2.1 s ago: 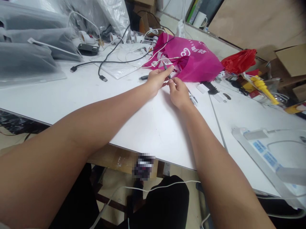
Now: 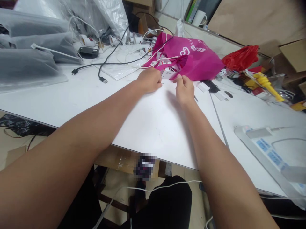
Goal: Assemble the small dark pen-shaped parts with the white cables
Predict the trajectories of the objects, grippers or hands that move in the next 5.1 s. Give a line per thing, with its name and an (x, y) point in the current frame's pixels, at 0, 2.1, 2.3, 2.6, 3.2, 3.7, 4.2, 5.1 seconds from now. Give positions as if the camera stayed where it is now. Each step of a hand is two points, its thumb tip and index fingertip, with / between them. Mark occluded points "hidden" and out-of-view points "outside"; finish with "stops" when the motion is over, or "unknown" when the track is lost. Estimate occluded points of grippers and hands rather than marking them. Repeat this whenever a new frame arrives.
dark pen: hidden outside (191, 228) (178, 108) (172, 81) (157, 63) (155, 64) (164, 77)
right hand: (179, 71)/(172, 83) (194, 224)/(186, 212) (215, 198)/(200, 195) (189, 95)/(185, 96) (177, 73)/(173, 79) (169, 76)/(167, 79) (165, 79)/(166, 78) (165, 77)/(165, 78)

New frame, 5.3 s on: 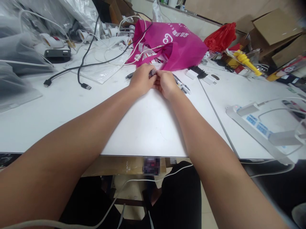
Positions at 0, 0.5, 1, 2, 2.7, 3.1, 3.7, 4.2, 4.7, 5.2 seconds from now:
dark pen: (153, 73) (151, 69) (152, 72) (152, 70) (154, 74) (153, 73) (129, 66) (127, 61) (145, 71) (142, 76)
dark pen: (179, 79) (179, 79) (179, 79) (179, 79) (179, 79) (179, 79) (179, 79) (179, 79) (179, 79) (187, 88)
left hand: (155, 78)/(154, 76) (155, 72)/(155, 71) (152, 75)/(156, 74) (152, 73)/(154, 72) (151, 75)/(155, 74) (149, 75)/(154, 74) (133, 69)/(132, 71) (136, 59)/(131, 67) (143, 73)/(148, 71) (145, 81)/(148, 75)
right hand: (152, 71)/(153, 73) (153, 65)/(155, 71) (153, 67)/(156, 74) (154, 68)/(155, 72) (157, 71)/(159, 75) (155, 69)/(159, 75) (156, 72)/(157, 75) (164, 68)/(164, 71) (172, 73)/(169, 71) (172, 75)/(172, 71)

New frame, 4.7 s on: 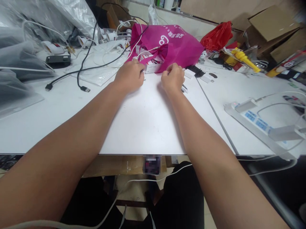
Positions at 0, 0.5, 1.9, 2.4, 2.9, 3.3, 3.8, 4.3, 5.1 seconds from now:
dark pen: (181, 87) (182, 86) (149, 59) (145, 68) (143, 66) (147, 67) (148, 67) (148, 67) (142, 63)
left hand: (140, 74)/(145, 72) (143, 81)/(145, 76) (148, 55)/(151, 65) (144, 49)/(150, 54) (146, 50)/(152, 53) (143, 54)/(149, 55) (147, 51)/(147, 58) (146, 55)/(144, 59) (134, 47)/(134, 53)
right hand: (169, 73)/(166, 71) (169, 74)/(169, 71) (144, 54)/(148, 70) (139, 60)/(143, 72) unknown

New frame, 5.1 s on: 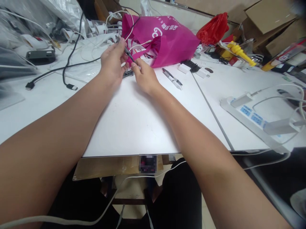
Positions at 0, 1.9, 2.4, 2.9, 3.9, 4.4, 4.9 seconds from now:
dark pen: (129, 55) hidden hidden (142, 70) (117, 53) (115, 53) (112, 52)
left hand: (124, 39)/(123, 47) (141, 80)/(138, 79) (136, 74)/(133, 70) (151, 71)/(151, 65) (122, 49)/(123, 52) (116, 53)/(119, 51) (121, 41)/(116, 51)

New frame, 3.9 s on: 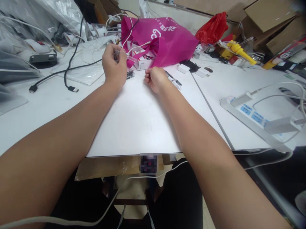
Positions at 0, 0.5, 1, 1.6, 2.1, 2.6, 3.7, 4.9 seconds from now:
dark pen: (117, 55) (114, 55) (112, 55) (112, 55) (105, 54) (106, 54) hidden (129, 72)
left hand: (121, 52)/(122, 54) (116, 56)/(118, 53) (120, 43)/(115, 53) (130, 45)/(123, 57) (108, 47)/(108, 51) (106, 46)/(108, 51) (135, 85)/(131, 84) (134, 72)/(130, 67)
right hand: (148, 72)/(149, 69) (147, 69)/(146, 68) (146, 71)/(146, 68) (142, 71)/(141, 68) (136, 71)/(136, 70) (135, 81)/(129, 78) (146, 75)/(142, 77) (162, 72)/(163, 68)

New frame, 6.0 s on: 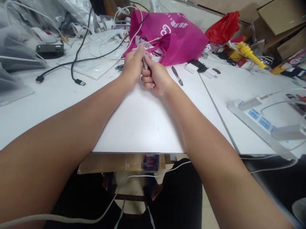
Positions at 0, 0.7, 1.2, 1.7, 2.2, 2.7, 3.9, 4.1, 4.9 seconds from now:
white pen with grey grip: (144, 61) (139, 60) (144, 56) (146, 53) (146, 53) (145, 52) (152, 62) stops
left hand: (141, 45)/(150, 61) (129, 42)/(136, 50) (139, 43)/(142, 48) (145, 44)/(144, 49) (146, 44)/(146, 49) (146, 42)/(145, 49) (136, 46)/(131, 47) (145, 43)/(142, 50) (143, 47)/(144, 50)
right hand: (135, 47)/(144, 66) (132, 60)/(135, 72) (140, 61)/(139, 64) (142, 56)/(140, 64) (141, 56)/(139, 58) (143, 56)/(139, 60) (146, 57)/(144, 65) (141, 58)/(139, 65) (142, 58)/(140, 63)

